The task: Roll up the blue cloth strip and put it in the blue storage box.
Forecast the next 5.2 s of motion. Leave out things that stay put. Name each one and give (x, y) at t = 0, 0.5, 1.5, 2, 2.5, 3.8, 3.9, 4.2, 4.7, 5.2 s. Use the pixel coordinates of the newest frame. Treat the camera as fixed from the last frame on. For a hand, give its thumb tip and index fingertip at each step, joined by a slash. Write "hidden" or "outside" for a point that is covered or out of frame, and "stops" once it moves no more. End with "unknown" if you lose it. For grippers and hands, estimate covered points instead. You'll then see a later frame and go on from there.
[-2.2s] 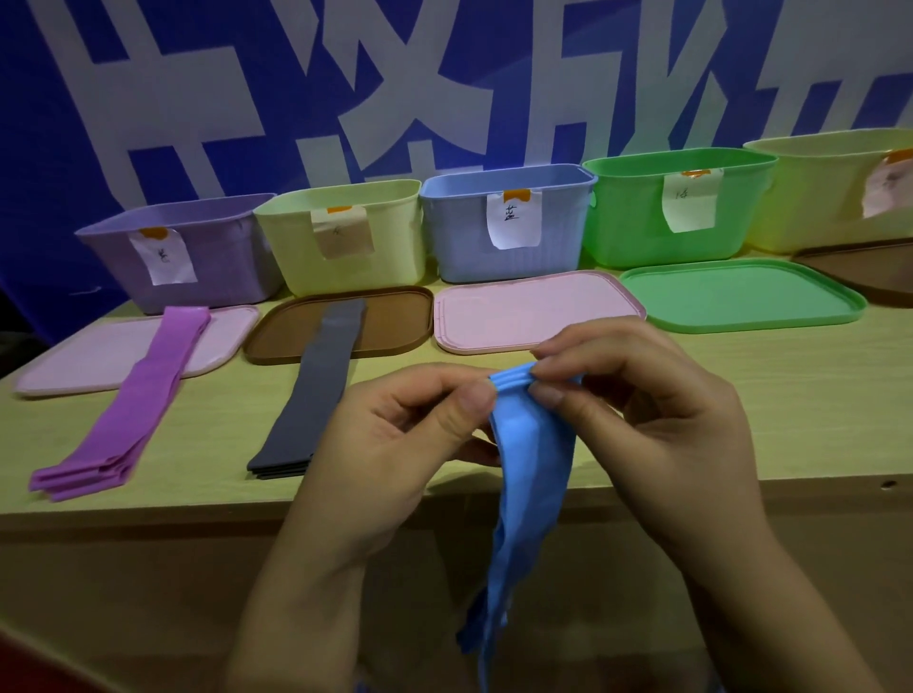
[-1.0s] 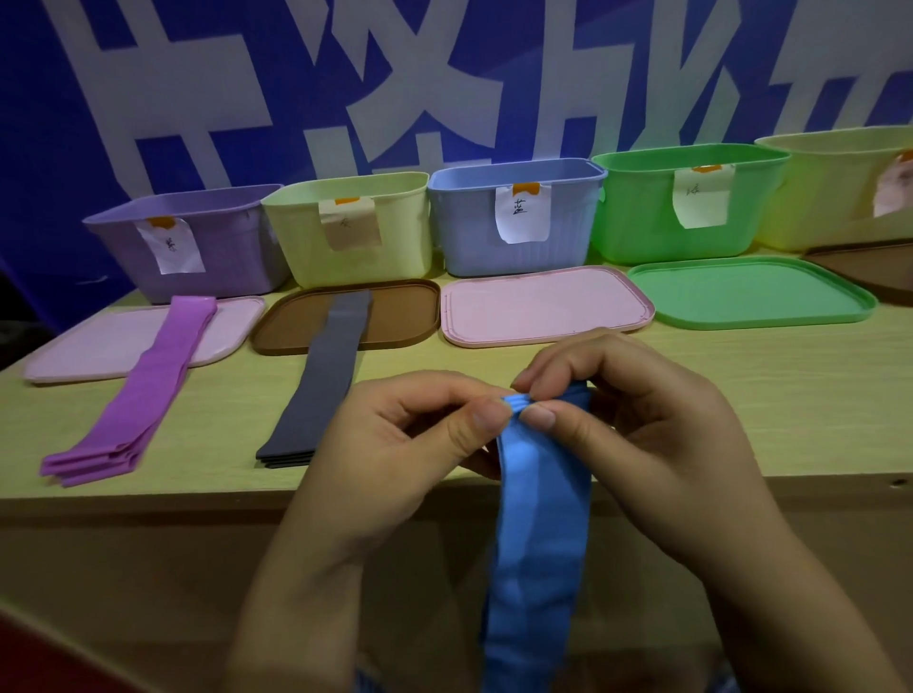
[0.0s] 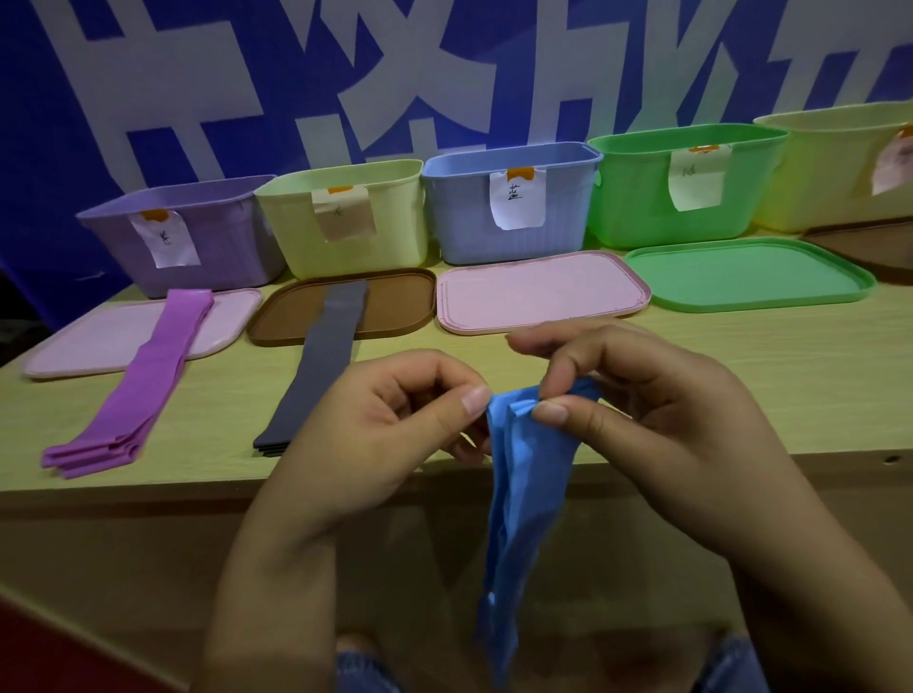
blue cloth strip: (531, 493) (540, 519) (494, 523) (524, 497) (535, 501) (520, 478) (520, 477) (504, 471) (510, 445) (509, 465)
left hand: (496, 396)/(502, 415) (493, 400)/(517, 413) (480, 417)/(478, 404) (510, 392)/(517, 368) (542, 378)/(502, 348) (553, 344)/(597, 425) (550, 346)/(603, 429) (495, 318)/(564, 454) (508, 343)/(543, 469) (504, 364)/(552, 464)
right hand: (543, 408)/(544, 408) (532, 411)/(522, 409) (536, 407)/(523, 379) (537, 382)/(524, 347) (540, 360)/(528, 341) (554, 335)/(543, 304) (545, 333)/(533, 314) (527, 359)/(515, 344) (568, 278)/(521, 327) (512, 383)/(494, 373)

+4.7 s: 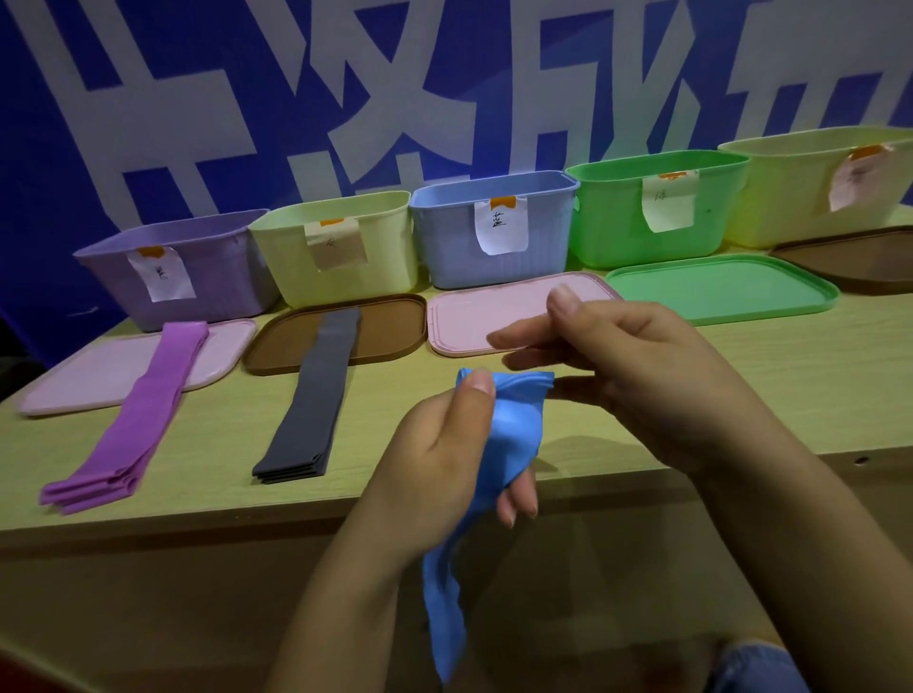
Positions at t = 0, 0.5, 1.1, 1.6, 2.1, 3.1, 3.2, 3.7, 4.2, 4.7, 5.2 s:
blue cloth strip: (499, 460) (499, 479) (508, 513) (500, 501) (510, 512) (523, 495) (519, 501) (512, 473) (500, 496) (510, 478) (508, 485)
left hand: (494, 364)/(532, 482) (490, 383)/(540, 477) (483, 372)/(580, 420) (505, 366)/(554, 402) (522, 408)/(559, 404) (570, 426)/(590, 462) (569, 419)/(566, 449) (500, 385)/(554, 454) (510, 401)/(554, 443) (496, 397)/(592, 419) (537, 405)/(574, 466)
right hand: (544, 304)/(504, 349) (499, 401)/(483, 392) (513, 389)/(510, 387) (497, 411)/(513, 409) (515, 411)/(476, 391) (518, 360)/(497, 338) (521, 364)/(493, 336) (510, 409)/(490, 387) (513, 402)/(487, 389) (498, 378)/(483, 359) (512, 377)/(504, 350)

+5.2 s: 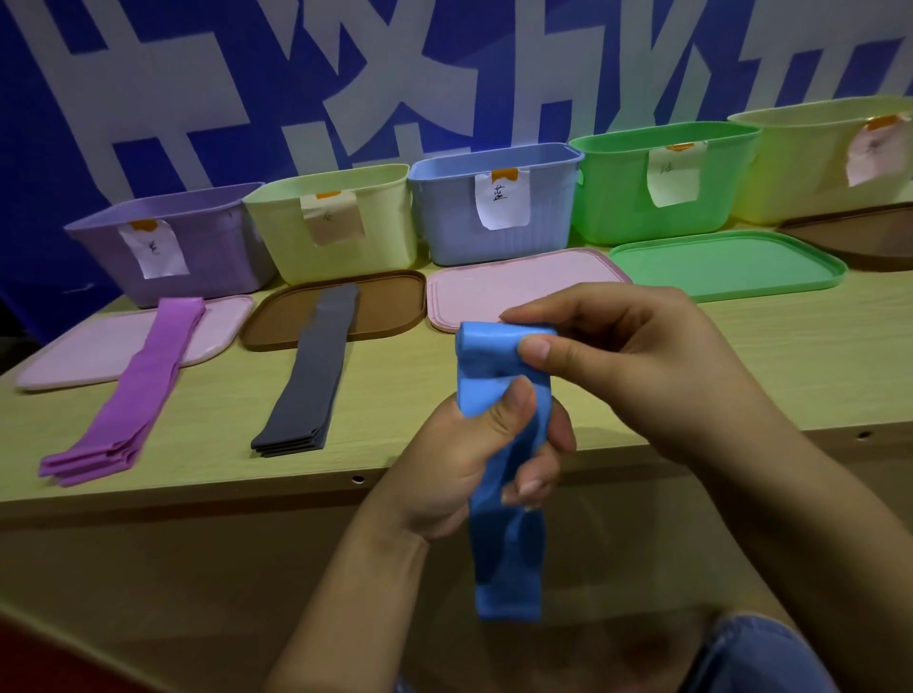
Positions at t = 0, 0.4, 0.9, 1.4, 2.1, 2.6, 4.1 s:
blue cloth strip: (508, 454) (517, 434) (512, 421) (497, 476) (511, 396) (512, 423) (511, 394)
left hand: (538, 374)/(574, 436) (506, 362)/(563, 451) (511, 370)/(544, 440) (494, 393)/(553, 377) (551, 405)/(569, 401) (502, 370)/(551, 431) (561, 377)/(582, 415)
right hand: (512, 347)/(505, 318) (518, 373)/(504, 350) (517, 355)/(491, 354) (485, 370)/(466, 350) (498, 336)/(506, 307) (501, 380)/(504, 354) (520, 324)/(505, 303)

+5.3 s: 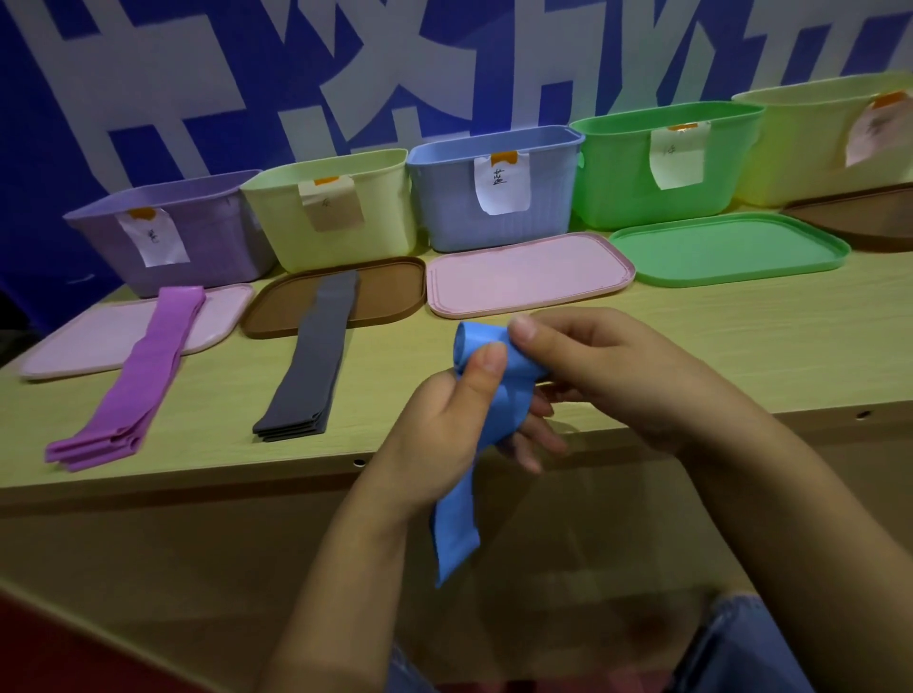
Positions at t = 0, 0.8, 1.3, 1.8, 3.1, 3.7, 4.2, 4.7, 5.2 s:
blue cloth strip: (502, 393) (520, 405) (516, 393) (510, 392) (530, 352) (521, 369) (510, 399) (505, 410) (514, 376)
left hand: (497, 347)/(549, 407) (511, 333)/(593, 355) (477, 338)/(579, 379) (491, 335)/(561, 393) (502, 354)/(562, 346) (549, 373)/(585, 408) (550, 400)/(564, 445) (527, 357)/(567, 405) (556, 415)/(574, 411)
right hand: (504, 317)/(511, 380) (506, 310)/(505, 308) (515, 347)/(507, 318) (511, 364)/(503, 337) (529, 287)/(522, 278) (530, 325)/(519, 304) (519, 371)/(506, 333) (542, 347)/(495, 340) (530, 340)/(514, 307)

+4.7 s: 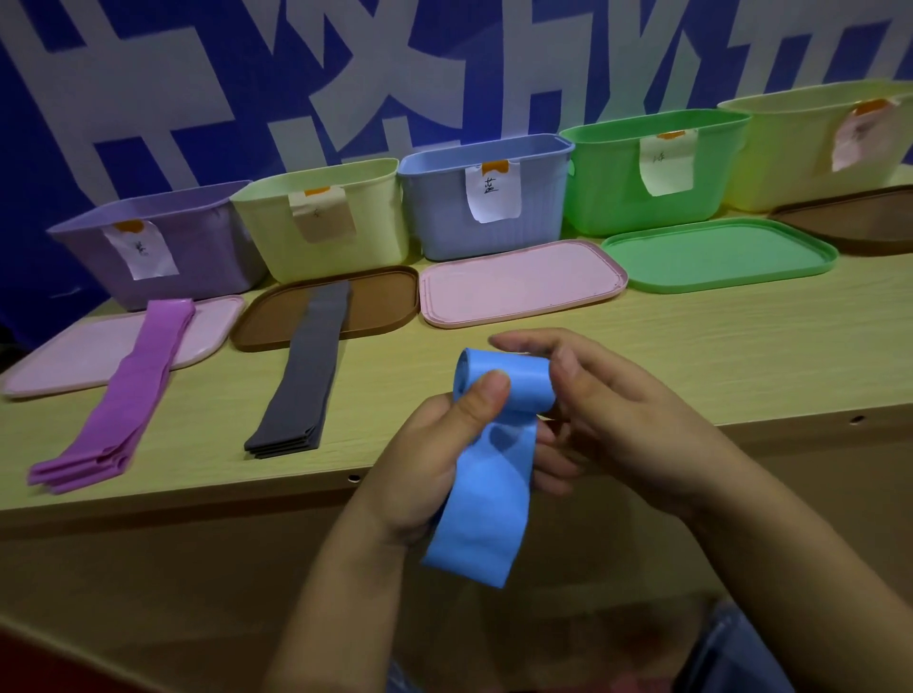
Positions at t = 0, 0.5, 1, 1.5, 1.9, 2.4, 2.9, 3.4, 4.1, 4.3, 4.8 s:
blue cloth strip: (502, 426) (511, 390) (503, 404) (509, 412) (501, 416) (519, 370) (510, 376) (508, 377) (507, 384) (512, 384) (496, 383)
left hand: (523, 372)/(565, 418) (554, 430)/(571, 424) (553, 409)/(579, 442) (519, 366)/(565, 380) (521, 398)/(560, 386) (527, 387)/(550, 400) (511, 348)/(535, 384) (526, 400)/(518, 362) (494, 370)/(527, 393) (499, 366)/(526, 389) (426, 325)/(519, 396)
right hand: (539, 361)/(490, 354) (526, 354)/(509, 320) (503, 369)/(495, 328) (515, 394)/(511, 356) (503, 398)/(492, 359) (539, 367)/(525, 329) (499, 393)/(503, 337) (514, 365)/(504, 348) (510, 396)/(503, 344) (515, 391)/(509, 338) (500, 404)/(494, 351)

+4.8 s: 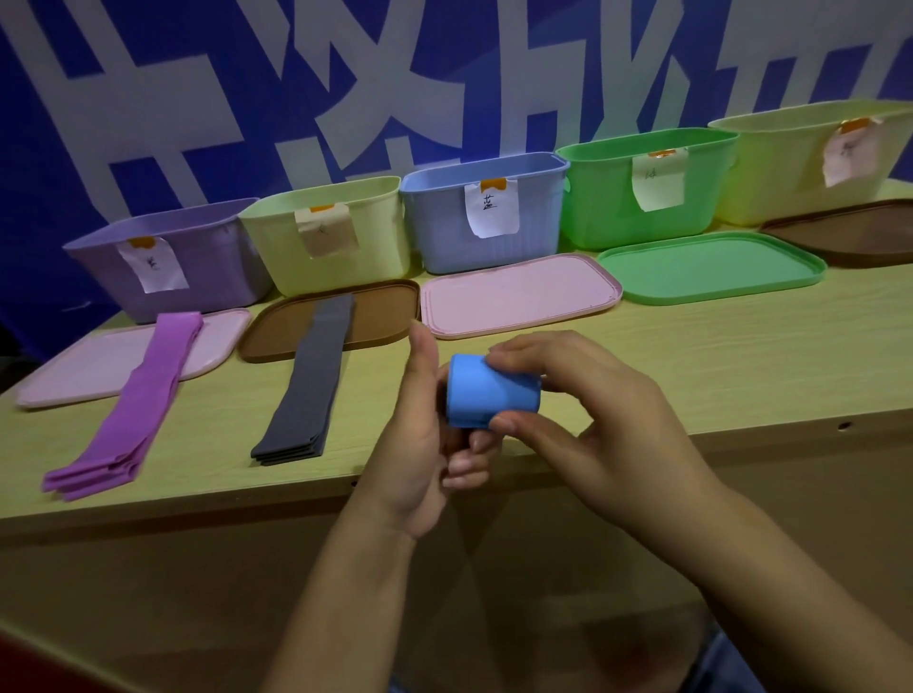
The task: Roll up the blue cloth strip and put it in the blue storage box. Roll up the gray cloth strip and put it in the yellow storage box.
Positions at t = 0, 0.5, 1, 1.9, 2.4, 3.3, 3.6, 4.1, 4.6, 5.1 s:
blue cloth strip: (492, 390) (501, 395) (503, 379) (533, 358) (515, 271) (461, 3) (480, 6) (487, 174) (492, 196) (484, 124)
left hand: (426, 335)/(515, 403) (529, 372)/(512, 376) (485, 309)/(502, 357) (504, 295)/(513, 343) (470, 245)/(487, 281) (475, 92)/(468, 73) (486, 89)/(479, 75) (492, 216)/(490, 208) (498, 236)/(501, 223) (476, 166)/(466, 152)
right hand: (496, 410)/(490, 360) (530, 321)/(482, 402) (483, 392)/(485, 356) (519, 329)/(527, 335) (518, 243)/(522, 299) (483, 63)/(464, 97) (518, 68)/(509, 73) (534, 126)/(534, 125) (530, 125)/(526, 137) (505, 111)/(498, 110)

